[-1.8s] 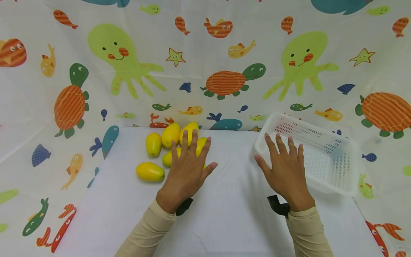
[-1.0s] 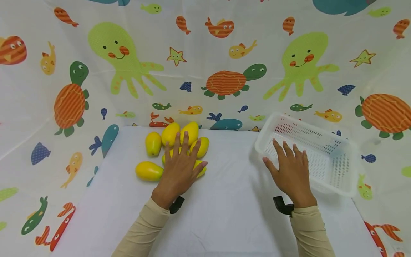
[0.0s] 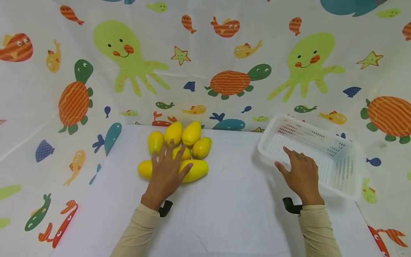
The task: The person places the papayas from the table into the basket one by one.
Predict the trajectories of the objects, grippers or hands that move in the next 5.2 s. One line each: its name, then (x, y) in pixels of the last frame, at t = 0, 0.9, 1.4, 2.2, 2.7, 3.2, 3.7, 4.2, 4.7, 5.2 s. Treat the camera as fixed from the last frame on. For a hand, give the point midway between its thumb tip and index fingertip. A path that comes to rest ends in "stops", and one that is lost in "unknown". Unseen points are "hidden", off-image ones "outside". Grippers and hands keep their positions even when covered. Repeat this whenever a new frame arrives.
white plastic basket: (311, 156) (311, 156) (311, 156) (309, 157) (307, 159) (300, 161) (294, 163) (287, 166) (282, 169) (277, 171)
left hand: (184, 156) (161, 161) (154, 163) (150, 164) stops
right hand: (278, 157) (277, 162) (278, 163) (277, 166) (274, 171) (270, 176) (265, 183) (260, 188) (254, 196) (250, 204)

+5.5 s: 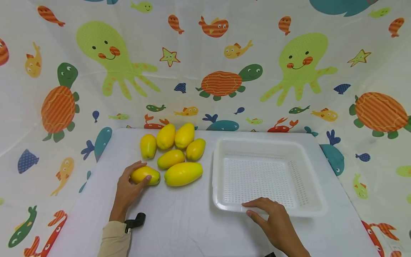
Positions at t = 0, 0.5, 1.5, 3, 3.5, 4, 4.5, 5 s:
white plastic basket: (267, 176) (263, 181) (259, 186) stops
yellow papaya: (146, 176) (146, 176) (145, 175) (140, 166) (151, 160) (173, 153) (190, 152) (209, 152)
right hand: (241, 211) (237, 219) (253, 206) (304, 177) (303, 179) stops

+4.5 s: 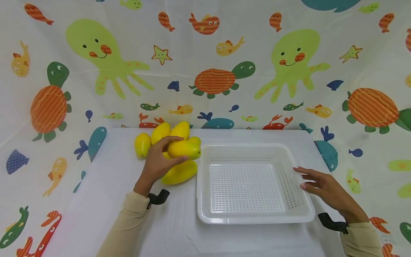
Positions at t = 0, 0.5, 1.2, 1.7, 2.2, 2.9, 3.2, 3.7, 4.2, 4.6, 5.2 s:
yellow papaya: (184, 150) (202, 150) (218, 156) (222, 160) (223, 163) (221, 165) stops
left hand: (181, 147) (200, 147) (218, 154) (222, 159) (223, 162) (221, 163) (221, 164) (222, 164) (211, 153) (194, 143) (158, 134)

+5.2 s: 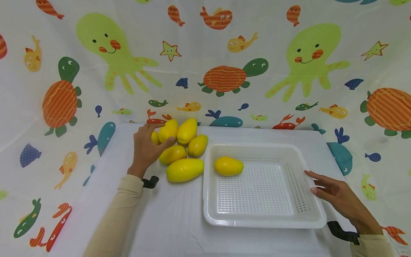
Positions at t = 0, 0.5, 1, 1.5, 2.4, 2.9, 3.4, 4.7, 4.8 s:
yellow papaya: (153, 139) (153, 139) (149, 141) (147, 141) (164, 132) (195, 137) (223, 146) (261, 158) (262, 160)
left hand: (165, 132) (149, 136) (148, 139) (142, 137) (158, 130) (190, 135) (219, 146) (258, 157) (259, 158)

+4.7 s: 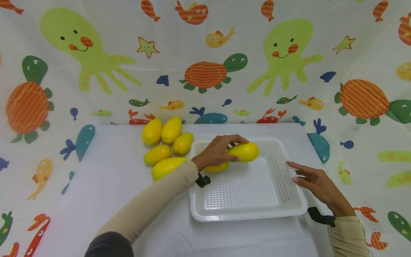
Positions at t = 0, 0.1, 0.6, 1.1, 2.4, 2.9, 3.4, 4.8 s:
yellow papaya: (243, 152) (245, 154) (247, 156) (246, 160) (244, 162) stops
left hand: (241, 151) (242, 152) (245, 156) (244, 159) (243, 162) (243, 162) (242, 162) (239, 162)

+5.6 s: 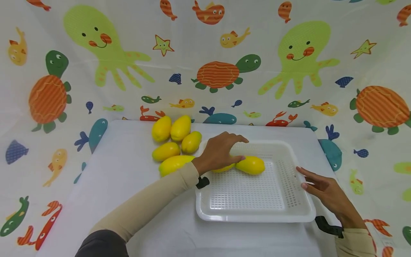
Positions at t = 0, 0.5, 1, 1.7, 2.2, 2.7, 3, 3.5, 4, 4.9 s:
yellow papaya: (162, 128) (162, 128) (162, 128) (162, 128) (162, 128) (160, 130) (157, 128) (152, 124) (154, 121) (190, 134)
left hand: (242, 150) (209, 127) (183, 121) (163, 122) (161, 125) (158, 127) (154, 125) (149, 121) (151, 118) (187, 133)

